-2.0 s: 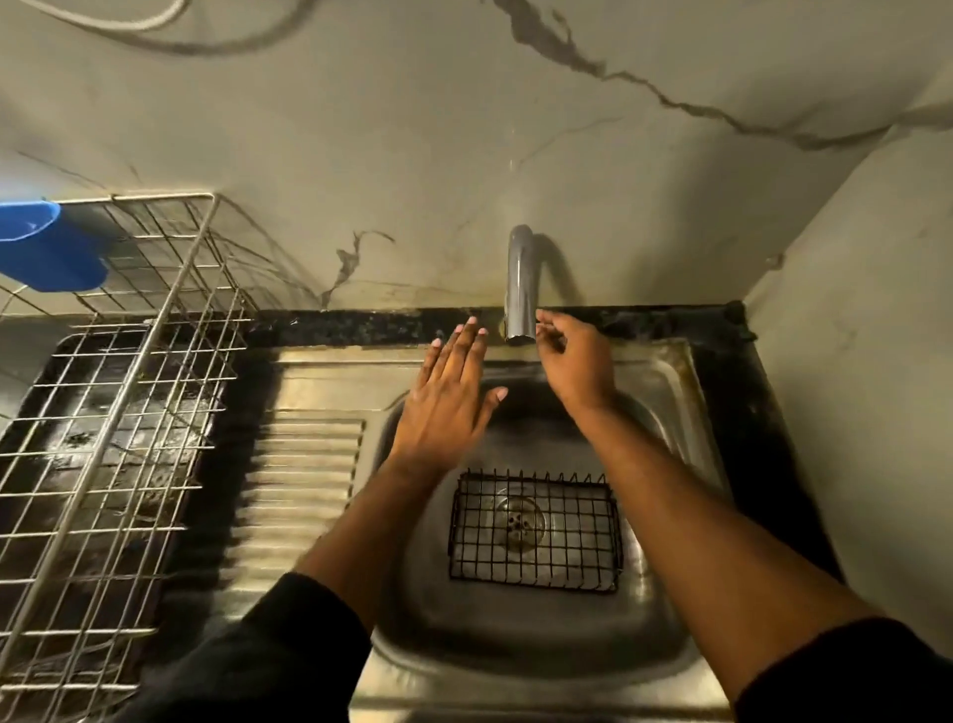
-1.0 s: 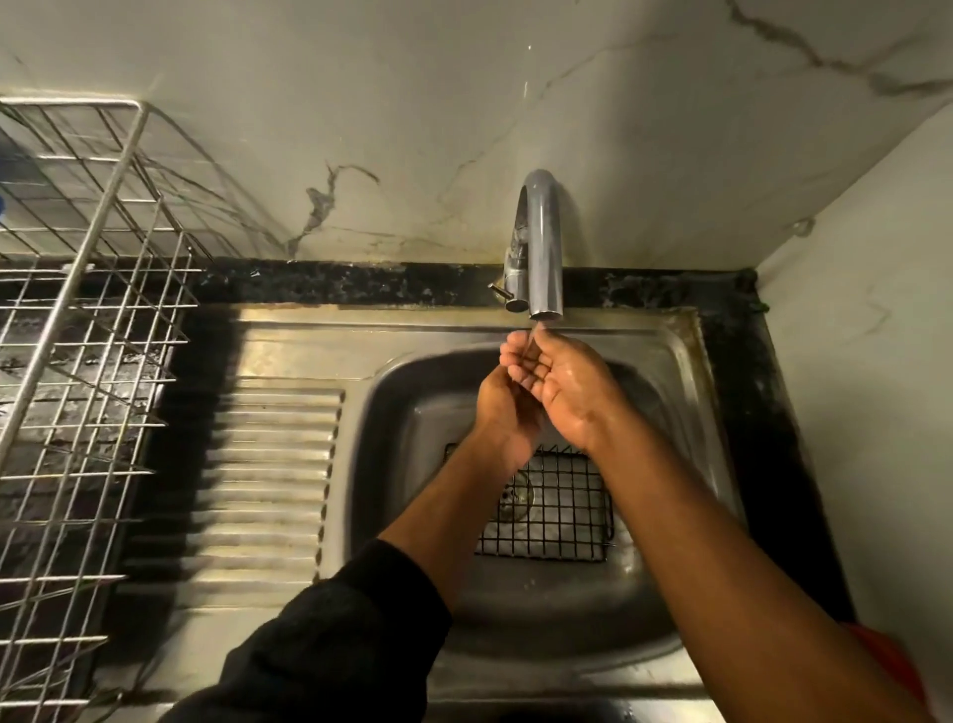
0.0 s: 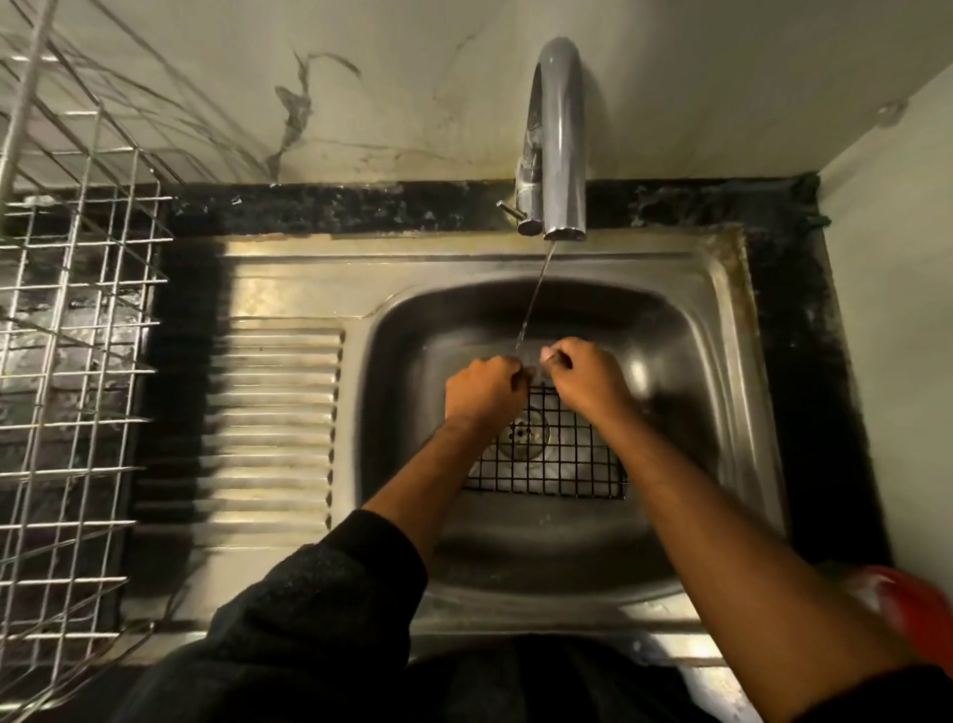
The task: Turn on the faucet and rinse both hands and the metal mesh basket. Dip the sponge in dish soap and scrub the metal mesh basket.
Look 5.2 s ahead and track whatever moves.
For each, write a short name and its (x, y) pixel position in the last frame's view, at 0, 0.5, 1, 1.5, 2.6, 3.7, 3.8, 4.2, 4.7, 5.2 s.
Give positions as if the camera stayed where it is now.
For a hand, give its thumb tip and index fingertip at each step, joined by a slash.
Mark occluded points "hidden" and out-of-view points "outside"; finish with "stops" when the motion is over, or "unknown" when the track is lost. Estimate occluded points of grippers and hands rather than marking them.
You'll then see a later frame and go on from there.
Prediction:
black wire mesh basket: (545, 444) (545, 441) (563, 408) (536, 400) (510, 443) (639, 520) (671, 531) (722, 571) (738, 561) (732, 561)
pale green sponge: hidden (848, 596) (848, 596) (848, 596) (848, 596) (848, 596) (848, 596) (848, 596) (887, 592) (941, 586)
left hand: (525, 366)/(519, 382) (530, 421)/(527, 389) (506, 386)/(471, 336) (518, 417)/(495, 413) (479, 355)/(526, 384) (648, 509)/(664, 497) (683, 527)/(699, 517) (741, 538)/(730, 511) (746, 524)/(733, 497) (729, 515)/(726, 502)
right hand: (545, 350)/(548, 364) (549, 428)/(540, 389) (556, 414)/(587, 409) (580, 399)/(598, 370) (604, 250)/(578, 252) (739, 485)/(733, 477) (771, 510)/(763, 503) outside/(938, 611) (854, 642)/(867, 596) outside

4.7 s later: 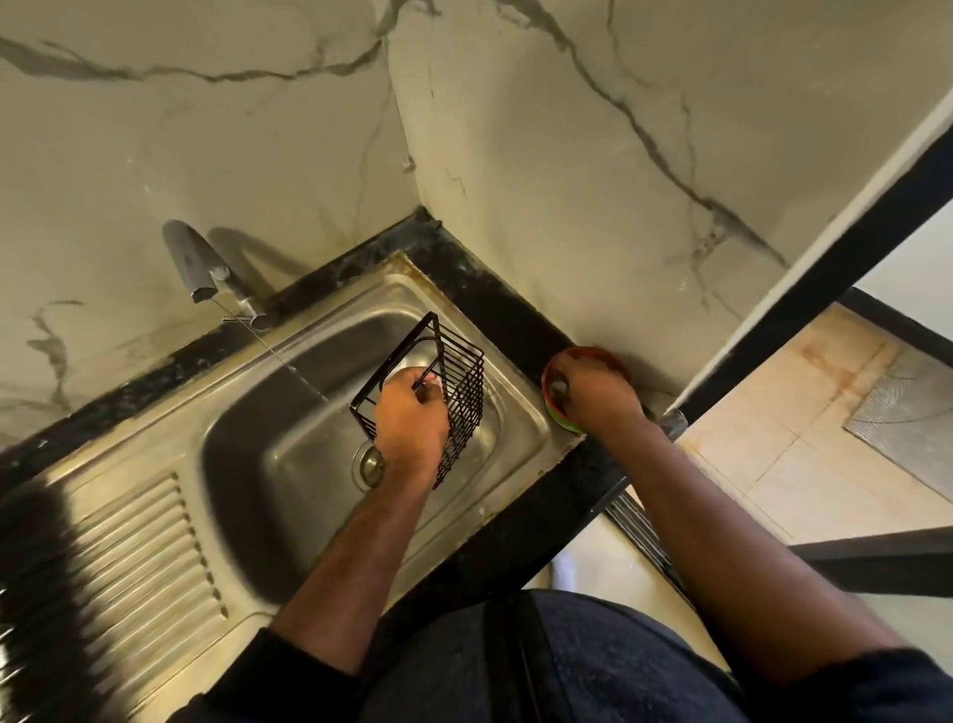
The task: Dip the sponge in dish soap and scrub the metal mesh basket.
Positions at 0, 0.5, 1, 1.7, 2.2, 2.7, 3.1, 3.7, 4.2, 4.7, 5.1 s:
black wire mesh basket: (435, 392) (427, 393) (378, 414) (319, 416) (319, 444) (313, 404) (264, 404) (264, 392) (245, 396) (257, 389) (259, 391)
pale green sponge: (554, 362) (539, 333) (331, 268) (300, 318) (255, 385) (296, 336) (225, 368) (248, 343) (211, 359) (259, 332) (304, 309)
left hand: (432, 373)/(430, 369) (419, 375)/(423, 373) (343, 400)/(354, 397) (249, 409)/(269, 419) (279, 407)/(297, 419) (240, 403)/(258, 399) (155, 411)/(197, 427) (154, 408)/(205, 423) (134, 415)/(178, 442) (148, 411)/(181, 424) (134, 425)/(167, 434)
right hand: (560, 398)/(552, 372) (537, 321)/(535, 304) (326, 257)/(327, 217) (256, 313)/(259, 282) (274, 388)/(222, 371) (279, 306)/(244, 321) (260, 360)/(186, 349) (239, 297)/(207, 247) (233, 378)/(176, 337) (247, 323)/(208, 310) (333, 296)/(300, 293)

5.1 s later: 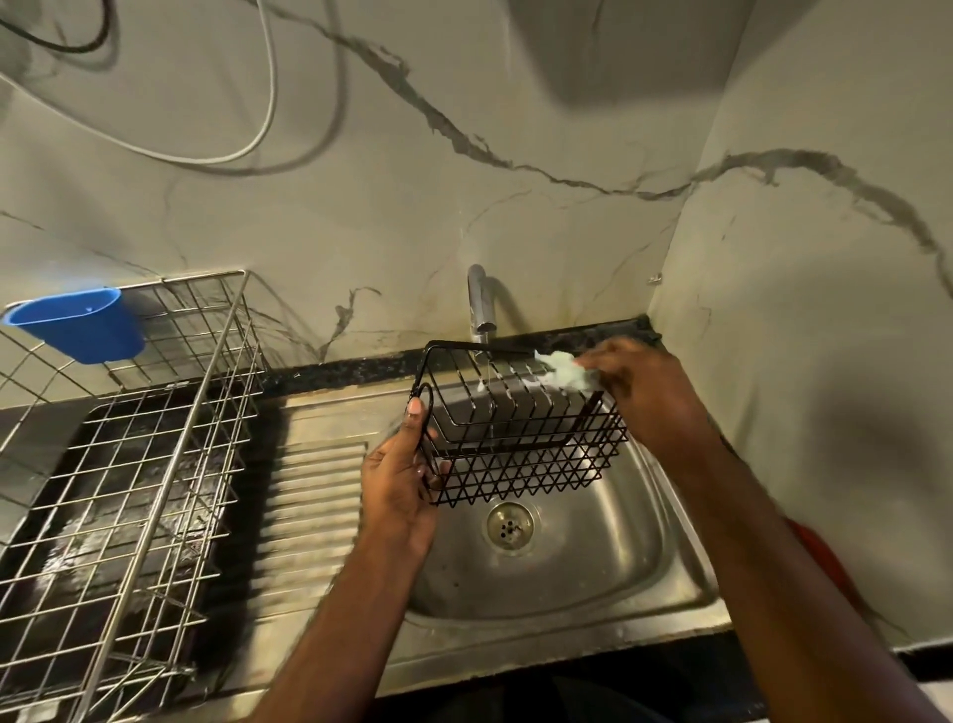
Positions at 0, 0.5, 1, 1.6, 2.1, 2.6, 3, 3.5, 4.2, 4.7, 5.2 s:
black wire mesh basket: (518, 423) (504, 421) (497, 416) (525, 415) (508, 403) (518, 408) (528, 404) (528, 414) (491, 418) (486, 418) (478, 418)
pale green sponge: (563, 371) (540, 357) (567, 348) (471, 397) (586, 360) (586, 426) (597, 433) (608, 420) (565, 365) (576, 379) (554, 396)
left hand: (432, 407)/(439, 423) (426, 404)/(432, 419) (396, 409)/(424, 429) (439, 415)/(465, 431) (434, 404)/(454, 425) (459, 410)/(444, 398) (486, 413)/(452, 379) (467, 397)/(450, 415) (441, 387)/(411, 424) (424, 390)/(399, 441) (422, 389)/(402, 432)
right hand: (601, 373)/(574, 360) (564, 371)/(524, 359) (588, 380)/(559, 366) (503, 438)/(470, 422) (583, 386)/(564, 357) (559, 400)/(568, 395) (564, 390)/(577, 396) (567, 389)/(574, 384) (550, 377)/(543, 360) (567, 385)/(572, 321) (569, 401)/(559, 391)

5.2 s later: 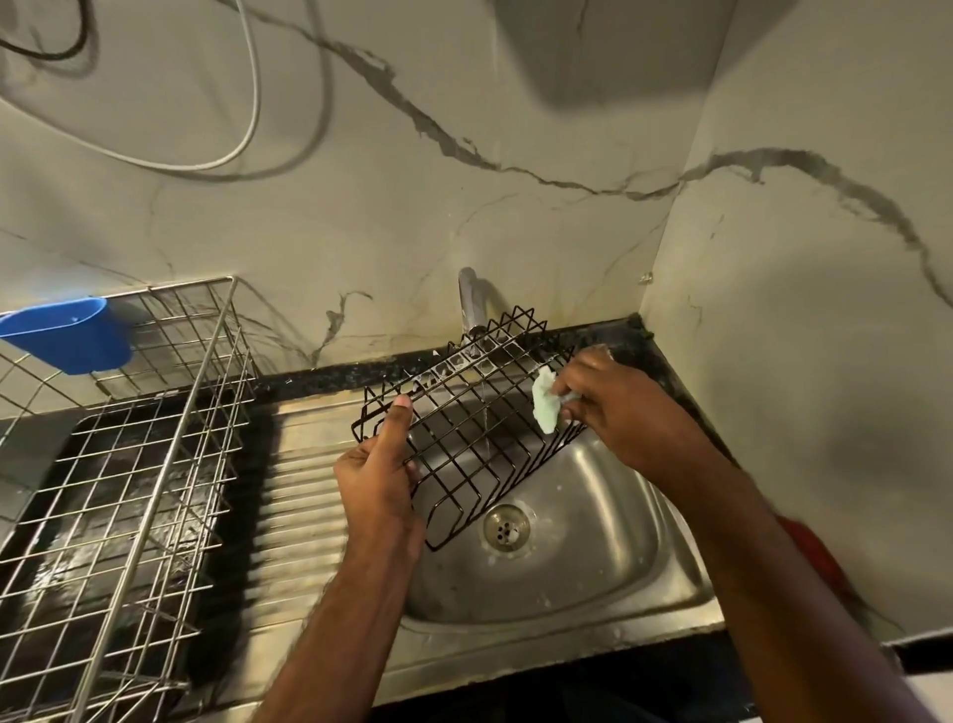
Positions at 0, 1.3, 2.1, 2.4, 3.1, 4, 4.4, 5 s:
black wire mesh basket: (471, 423) (498, 406) (503, 415) (481, 420) (438, 454) (434, 470) (500, 465) (449, 447)
pale green sponge: (546, 400) (446, 417) (465, 434) (541, 370) (515, 390) (511, 370) (479, 479) (494, 422)
left hand: (414, 396)/(394, 439) (417, 384)/(424, 443) (395, 389)/(414, 433) (398, 398)/(400, 447) (346, 431)/(373, 443) (336, 485)/(357, 519) (394, 517)/(431, 554) (351, 485)/(364, 519)
right hand: (561, 404)/(551, 394) (465, 438)/(434, 420) (490, 448)/(456, 432) (558, 382)/(538, 367) (530, 407)/(509, 390) (522, 381)/(510, 341) (516, 525)/(484, 512) (507, 435)/(491, 416)

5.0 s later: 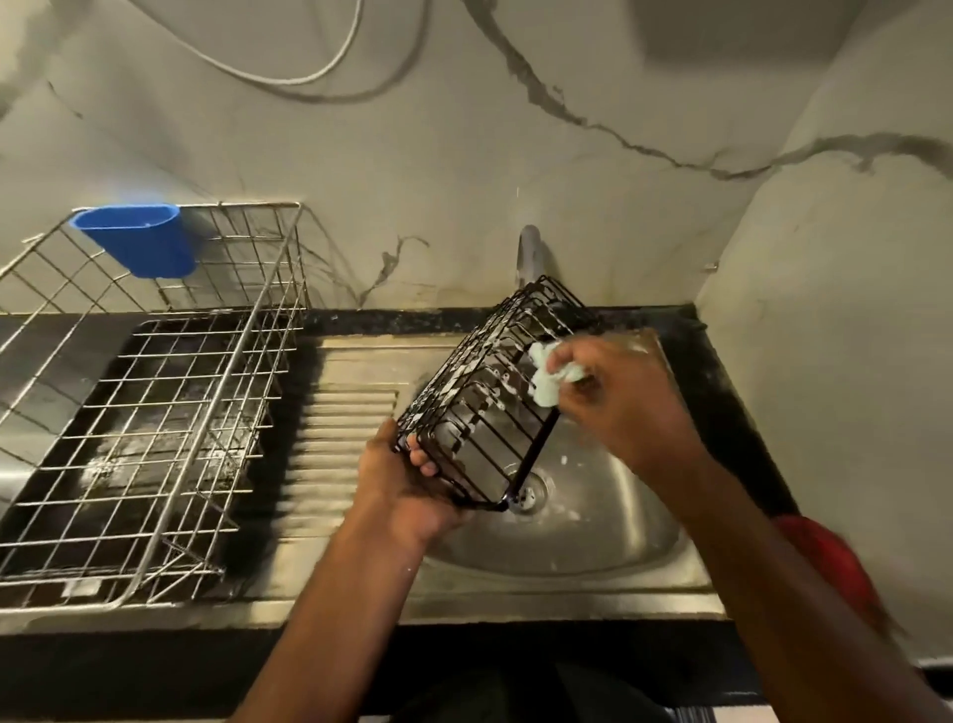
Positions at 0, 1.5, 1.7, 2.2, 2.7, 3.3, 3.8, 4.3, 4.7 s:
black wire mesh basket: (497, 394) (492, 401) (496, 395) (522, 383) (527, 394) (533, 374) (525, 387) (549, 409) (538, 409)
pale green sponge: (549, 374) (534, 392) (525, 393) (636, 340) (638, 386) (593, 385) (571, 397) (594, 353) (527, 390)
left hand: (396, 415)/(409, 446) (399, 361)/(408, 406) (396, 357)/(404, 398) (387, 349)/(401, 415) (351, 344)/(409, 378) (512, 384)/(535, 424) (540, 384)/(529, 425) (468, 371)/(504, 410) (456, 371)/(507, 407)
right hand: (560, 389)/(548, 367) (549, 399)/(525, 386) (522, 419)/(508, 389) (647, 334)/(636, 328) (636, 315)/(617, 352) (598, 355)/(601, 373) (553, 398)/(564, 375) (595, 356)/(589, 331) (518, 401)/(498, 364)

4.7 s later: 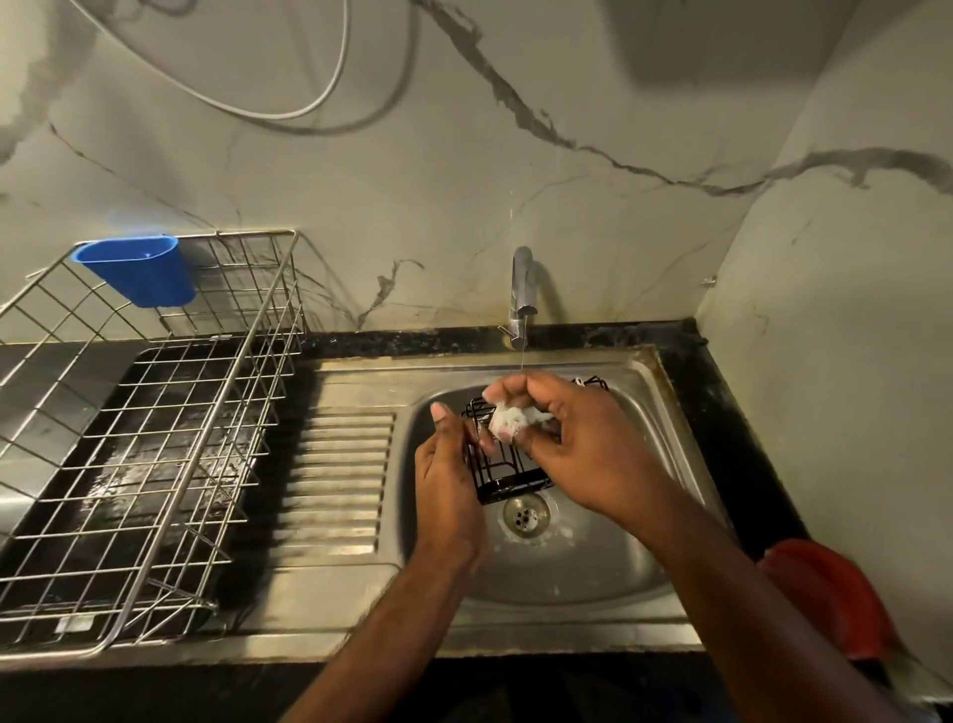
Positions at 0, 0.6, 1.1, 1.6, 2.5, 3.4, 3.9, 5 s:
black wire mesh basket: (529, 440) (535, 450) (523, 452) (518, 465) (540, 469) (511, 444) (517, 446) (523, 439)
pale green sponge: (517, 420) (536, 398) (529, 406) (503, 417) (568, 428) (594, 386) (601, 387) (604, 395)
left hand: (444, 403)/(498, 437) (436, 407)/(481, 438) (440, 393)/(480, 445) (409, 406)/(497, 446) (471, 402)/(478, 460) (432, 407)/(448, 405) (433, 409)/(449, 406) (352, 414)/(407, 408)
right hand: (508, 432)/(486, 395) (574, 397)/(536, 382) (565, 415)/(522, 401) (538, 442)/(487, 447) (619, 436)/(537, 408) (599, 403)/(579, 375) (598, 394)/(593, 373) (597, 404)/(590, 378)

